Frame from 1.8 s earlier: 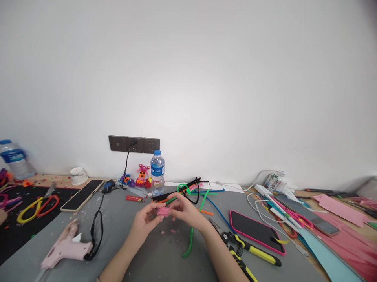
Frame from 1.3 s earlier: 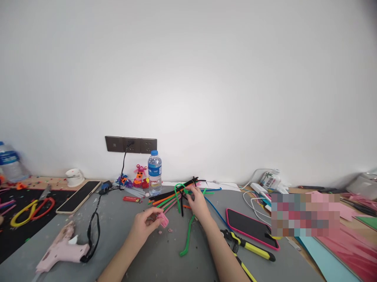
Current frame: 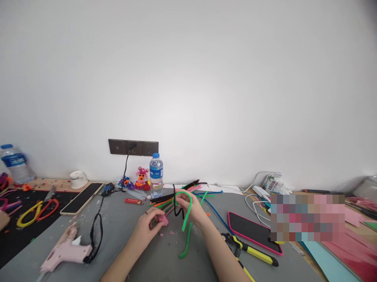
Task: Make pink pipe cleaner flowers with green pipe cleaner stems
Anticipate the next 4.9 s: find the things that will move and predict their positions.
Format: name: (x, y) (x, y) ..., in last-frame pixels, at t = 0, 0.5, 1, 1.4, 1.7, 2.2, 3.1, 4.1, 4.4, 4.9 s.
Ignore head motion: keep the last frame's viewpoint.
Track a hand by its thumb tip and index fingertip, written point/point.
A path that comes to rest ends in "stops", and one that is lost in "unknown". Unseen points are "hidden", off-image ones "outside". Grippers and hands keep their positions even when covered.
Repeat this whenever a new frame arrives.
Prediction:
pink pipe cleaner flower piece: (164, 221) (159, 233) stops
green pipe cleaner: (190, 203) (179, 209) (173, 230) (174, 225) (174, 226) (152, 235) (156, 208) (164, 217) (157, 208) (163, 209)
bent black pipe cleaner: (175, 207) (169, 223) (167, 223) (167, 222) (166, 222) (167, 221) (170, 203) stops
left hand: (162, 221)/(165, 217) (162, 218)/(163, 212) (162, 216)/(162, 218) (163, 216)/(159, 225) (162, 213)/(157, 222) (156, 209)/(148, 220) (167, 195)/(161, 207) (172, 201)/(170, 206) (169, 197)/(167, 203) (173, 202)/(172, 206)
right hand: (176, 198)/(174, 192) (172, 202)/(176, 200) (161, 213)/(165, 212) (163, 207)/(167, 210) (163, 210)/(166, 210) (163, 210)/(159, 215) (166, 202)/(169, 205) (170, 202)/(174, 208) (168, 201)/(171, 206) (172, 200)/(175, 205)

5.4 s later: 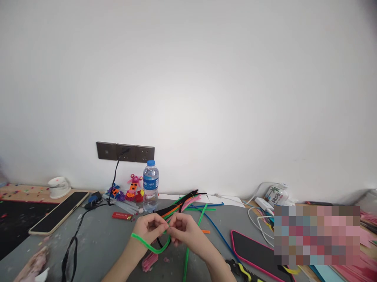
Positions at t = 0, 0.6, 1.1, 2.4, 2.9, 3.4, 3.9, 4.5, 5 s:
pink pipe cleaner flower piece: (150, 262) (150, 262) (150, 262) (157, 237) (154, 248) (160, 231) (159, 225) hidden hidden
green pipe cleaner: (156, 251) (149, 236) (159, 260) (178, 220) (179, 220) (175, 243) (161, 254) (157, 240) (151, 246)
left hand: (169, 225)/(165, 229) (162, 215)/(160, 222) (171, 232)/(168, 236) (162, 244)/(165, 239) (151, 252)/(163, 250) (163, 236)/(165, 230) (165, 225)/(160, 226) (159, 222)/(166, 207) (159, 219)/(163, 213)
right hand: (165, 227)/(171, 231) (162, 217)/(165, 224) (166, 234)/(172, 239) (188, 204)/(191, 212) (188, 204)/(191, 211) (178, 219)/(181, 223) (168, 223)/(171, 230) (167, 216)/(169, 228) (163, 219)/(166, 227)

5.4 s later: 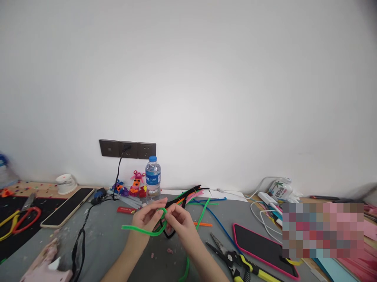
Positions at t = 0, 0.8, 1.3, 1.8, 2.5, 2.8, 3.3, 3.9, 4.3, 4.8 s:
green pipe cleaner: (153, 233) (182, 233) (176, 232) (176, 228) (177, 242) (178, 240) (188, 233) (187, 234) (187, 235) (183, 234)
left hand: (163, 209)/(165, 208) (159, 203)/(164, 201) (152, 200)/(155, 195) (155, 201)/(159, 198) (168, 211)/(168, 211) (170, 215)/(172, 210) (167, 210)/(168, 208) (163, 206)/(166, 207) (167, 211)/(171, 205) (161, 203)/(166, 205)
right hand: (165, 211)/(167, 219) (176, 213)/(174, 214) (170, 218)/(162, 224) (171, 211)/(166, 203) (168, 219)/(164, 212) (168, 214)/(170, 210) (181, 202)/(181, 203) (178, 204)/(179, 205) (177, 204)/(177, 205) (186, 215)/(186, 213)

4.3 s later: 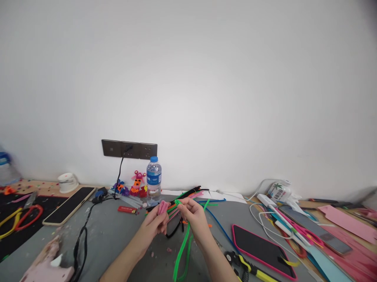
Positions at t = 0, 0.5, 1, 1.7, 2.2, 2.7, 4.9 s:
pink pipe cleaner flower piece: (163, 208) (161, 211) (164, 213) (165, 214) (167, 214) (168, 216) hidden
green pipe cleaner: (187, 233) (183, 234) (172, 248) stops
pink hot glue gun: (47, 266) (47, 266) (47, 266) (47, 266) (47, 266) (47, 266) (134, 204)
left hand: (168, 210)/(172, 205) (162, 202)/(167, 204) (166, 207)/(166, 209) (168, 210)/(164, 210) (168, 209)/(168, 205) (169, 213)/(169, 208) (158, 208)/(156, 202)
right hand: (178, 203)/(178, 205) (186, 215)/(186, 213) (169, 221)/(164, 212) (170, 217)/(168, 216) (175, 210)/(171, 215) (175, 210)/(172, 215) (125, 225)/(122, 226)

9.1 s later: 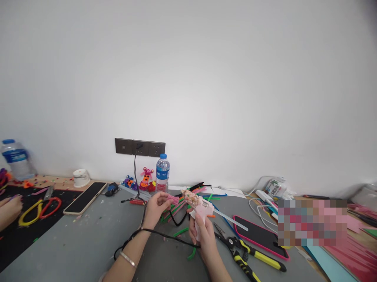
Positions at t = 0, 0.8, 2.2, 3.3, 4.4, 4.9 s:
pink pipe cleaner flower piece: (173, 200) (168, 193) (169, 194) (170, 194) (171, 199) (171, 199)
pink hot glue gun: (201, 205) (196, 206) (195, 206) (195, 206) (113, 189) (82, 242)
left hand: (173, 199)/(169, 199) (168, 193)/(165, 192) (169, 194)/(166, 192) (170, 195)/(166, 193) (170, 194)/(167, 193) (171, 196)/(167, 196)
right hand: (197, 213)/(187, 213) (193, 213)/(185, 214) (192, 213)/(184, 214) (191, 213)/(184, 214) (124, 208)/(126, 189) (92, 265)/(97, 233)

